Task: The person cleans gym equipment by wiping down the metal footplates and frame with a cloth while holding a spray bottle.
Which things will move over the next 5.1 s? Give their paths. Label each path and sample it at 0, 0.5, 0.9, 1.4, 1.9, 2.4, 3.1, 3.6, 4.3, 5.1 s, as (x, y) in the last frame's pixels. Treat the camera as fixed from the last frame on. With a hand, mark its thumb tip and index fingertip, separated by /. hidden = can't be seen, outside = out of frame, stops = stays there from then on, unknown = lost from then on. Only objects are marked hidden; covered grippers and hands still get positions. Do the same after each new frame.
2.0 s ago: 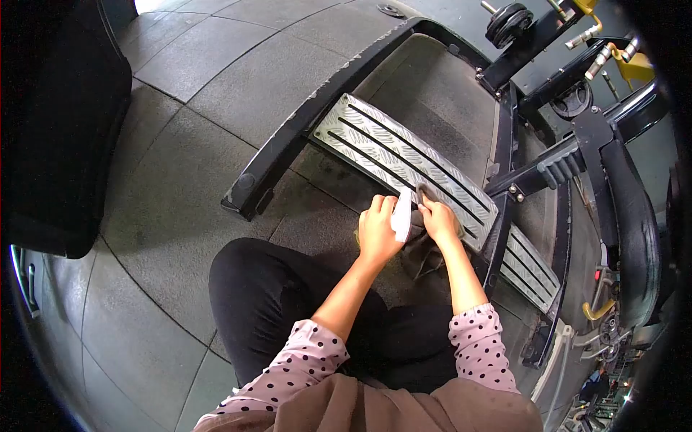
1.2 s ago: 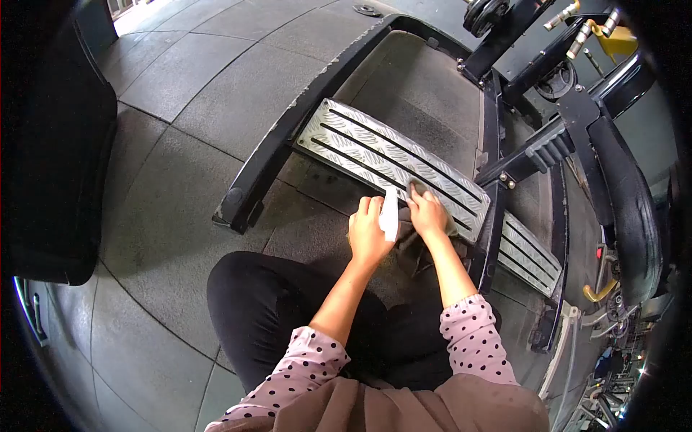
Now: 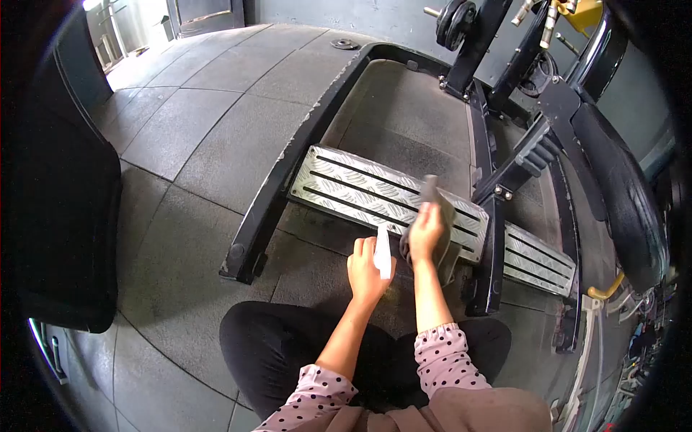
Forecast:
spray bottle with white nozzle and yellow liquid: (382, 259) (381, 262) (380, 263) (380, 263) (390, 271) (392, 268) stops
gray-brown cleaning cloth: (435, 225) (423, 212) (466, 242) (428, 215) (451, 244) (443, 235) (430, 235) (430, 231) (432, 247) (429, 238)
left hand: (385, 255)/(377, 242) (385, 255)/(376, 242) (386, 257)/(377, 243) (386, 257)/(377, 242) (399, 268)/(391, 261) (400, 268)/(393, 255) stops
right hand: (421, 203)/(427, 193) (395, 178)/(399, 165) (460, 209)/(467, 200) (390, 192)/(391, 175) (449, 215)/(460, 203) (426, 208)/(428, 194) (417, 195)/(423, 181) (414, 192)/(419, 176) (431, 212)/(435, 194) (417, 201)/(421, 183)

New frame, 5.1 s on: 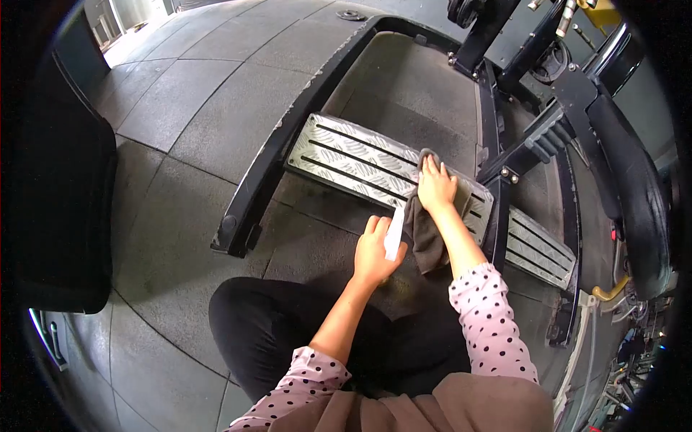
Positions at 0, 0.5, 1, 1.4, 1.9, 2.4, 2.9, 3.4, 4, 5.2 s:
spray bottle with white nozzle and yellow liquid: (391, 243) (391, 241) (391, 241) (392, 240) (390, 246) (390, 248) (391, 247) (369, 224) (335, 213) (336, 217)
gray-brown cleaning cloth: (431, 216) (430, 214) (431, 216) (430, 220) (430, 221) (455, 240) (459, 231) (405, 203) (391, 191) (448, 230)
left hand: (397, 243)/(390, 232) (398, 242)/(390, 232) (397, 242)/(390, 232) (401, 242)/(392, 228) (399, 243)/(394, 231) (399, 244)/(393, 236) (400, 244)/(394, 229) (376, 224)/(367, 211) (339, 211)/(329, 195) (344, 216)/(332, 202)
right hand: (420, 176)/(425, 158) (420, 168)/(427, 153) (422, 177)/(424, 159) (421, 182)/(424, 165) (426, 181)/(429, 163) (446, 219)/(461, 206) (461, 193)/(478, 182) (351, 197)/(346, 179) (353, 206)/(339, 193) (436, 211)/(439, 191)

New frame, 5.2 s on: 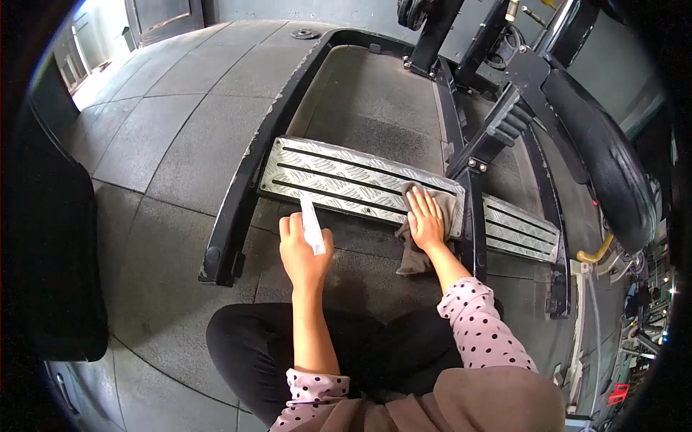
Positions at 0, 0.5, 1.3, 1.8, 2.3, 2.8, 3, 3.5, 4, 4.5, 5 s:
spray bottle with white nozzle and yellow liquid: (313, 233) (358, 259) (366, 270) (308, 234) (287, 231) (278, 231) (283, 231) (277, 229) (275, 232) (272, 233) (269, 227)
gray-brown cleaning cloth: (424, 228) (418, 236) (470, 234) (428, 220) (423, 217) (418, 218) (416, 220) (416, 233) (421, 241) (430, 249) (377, 216)
left hand: (320, 231)/(306, 219) (370, 247)/(357, 239) (382, 260)/(374, 248) (313, 225)/(310, 204) (293, 217)/(285, 199) (289, 217)/(275, 209) (294, 216)/(280, 209) (289, 215)/(274, 208) (286, 218)/(272, 208) (283, 219)/(270, 207) (279, 213)/(266, 204)
right hand: (410, 212)/(409, 192) (411, 216)/(410, 199) (497, 185)/(502, 183) (385, 206)/(383, 202) (390, 203)/(387, 200) (396, 201)/(392, 196) (383, 210)/(377, 202) (392, 210)/(386, 204) (401, 206)/(395, 199) (423, 216)/(418, 209) (327, 206)/(331, 185)

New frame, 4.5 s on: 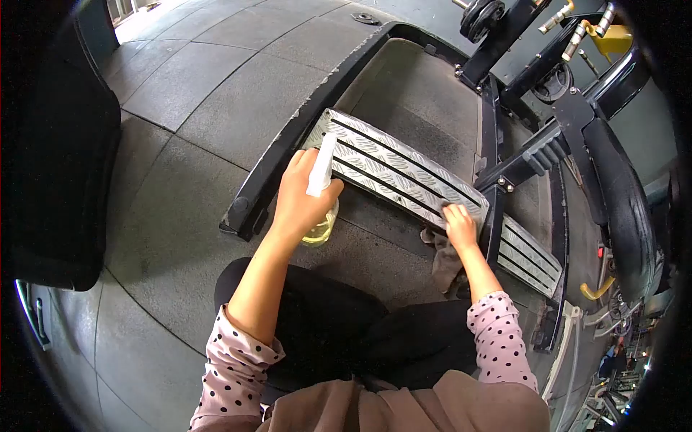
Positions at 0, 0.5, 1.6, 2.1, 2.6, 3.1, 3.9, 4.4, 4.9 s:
gray-brown cleaning cloth: (448, 251) (408, 206) (427, 246) (394, 190) (372, 224) (418, 249) (359, 227) (415, 252) (418, 219)
left hand: (334, 183)/(323, 169) (332, 176)/(321, 165) (320, 179)/(316, 162) (319, 174)/(315, 154) (324, 181)/(321, 162) (323, 175)/(313, 162) (316, 176)/(313, 158) (319, 175)/(314, 154) (324, 177)/(316, 161)
right hand: (448, 218)/(445, 209) (363, 185)/(371, 166) (471, 221)/(471, 221) (350, 161)/(353, 152) (386, 175)/(388, 169) (452, 219)/(454, 210) (368, 183)/(370, 182) (463, 235)/(464, 233) (413, 174)/(414, 168)

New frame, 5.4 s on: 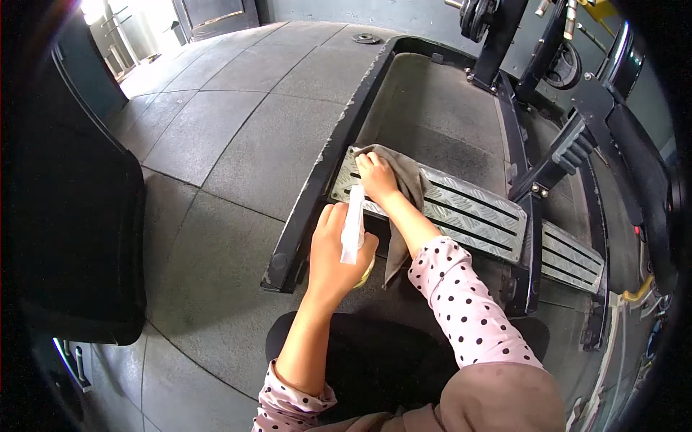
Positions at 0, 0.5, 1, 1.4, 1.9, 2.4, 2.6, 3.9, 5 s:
spray bottle with white nozzle and yellow liquid: (355, 240) (352, 250) (349, 252) (346, 243) (326, 242) (329, 238) (339, 245) (350, 251) (360, 252)
gray-brown cleaning cloth: (399, 200) (414, 233) (478, 264) (424, 197) (406, 205) (401, 190) (421, 214) (451, 224) (421, 207)
left hand: (368, 237)/(356, 221) (358, 237)/(353, 220) (357, 235)/(348, 211) (355, 233)/(346, 219) (329, 225)/(320, 207) (331, 224)/(324, 208) (348, 233)/(336, 224) (358, 238)/(352, 215) (368, 241)/(363, 223)
right hand: (361, 168)/(358, 160) (411, 182)/(414, 178) (515, 221)/(513, 214) (368, 175)/(365, 163) (351, 215)/(344, 199) (350, 183)/(347, 161) (369, 226)/(363, 201) (445, 174)/(449, 172) (400, 150)/(401, 150)

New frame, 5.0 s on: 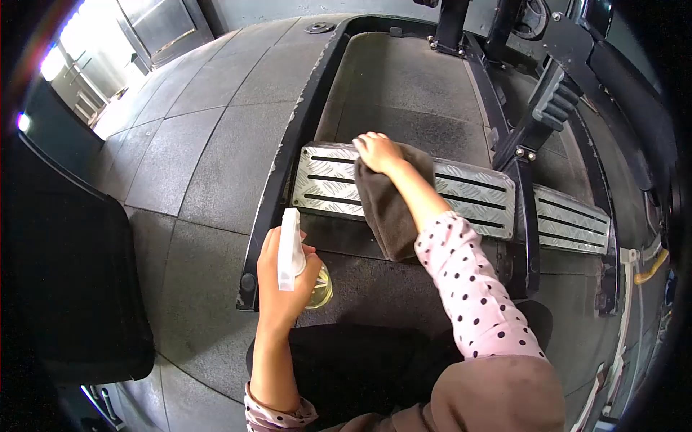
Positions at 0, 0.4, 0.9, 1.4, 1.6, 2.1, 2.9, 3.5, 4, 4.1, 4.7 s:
spray bottle with white nozzle and yellow liquid: (305, 270) (305, 284) (289, 262) (326, 282) (330, 293) (329, 317) (355, 319) (402, 313) (402, 313) (402, 313) hidden
gray-brown cleaning cloth: (391, 197) (468, 220) (371, 183) (420, 207) (462, 219) (468, 245) (461, 259) (509, 280) (483, 301) (490, 310) (483, 288)
left hand: (309, 257)/(302, 239) (309, 258)/(302, 241) (313, 261)/(306, 236) (315, 260)/(307, 234) (313, 261)/(304, 232) (317, 263)/(311, 246) (353, 256)/(342, 234) (338, 273)/(328, 240) (492, 287)/(478, 272) (494, 286)/(482, 269) (480, 268)/(449, 248)
right hand: (355, 140)/(359, 139) (477, 160)/(480, 160) (308, 145)/(312, 140) (413, 147)/(415, 152) (478, 164)/(482, 161) (486, 210)/(505, 199) (484, 225)/(479, 227) (525, 255)/(533, 220) (499, 297)/(511, 250) (506, 313)/(512, 248) (535, 259)/(532, 229)

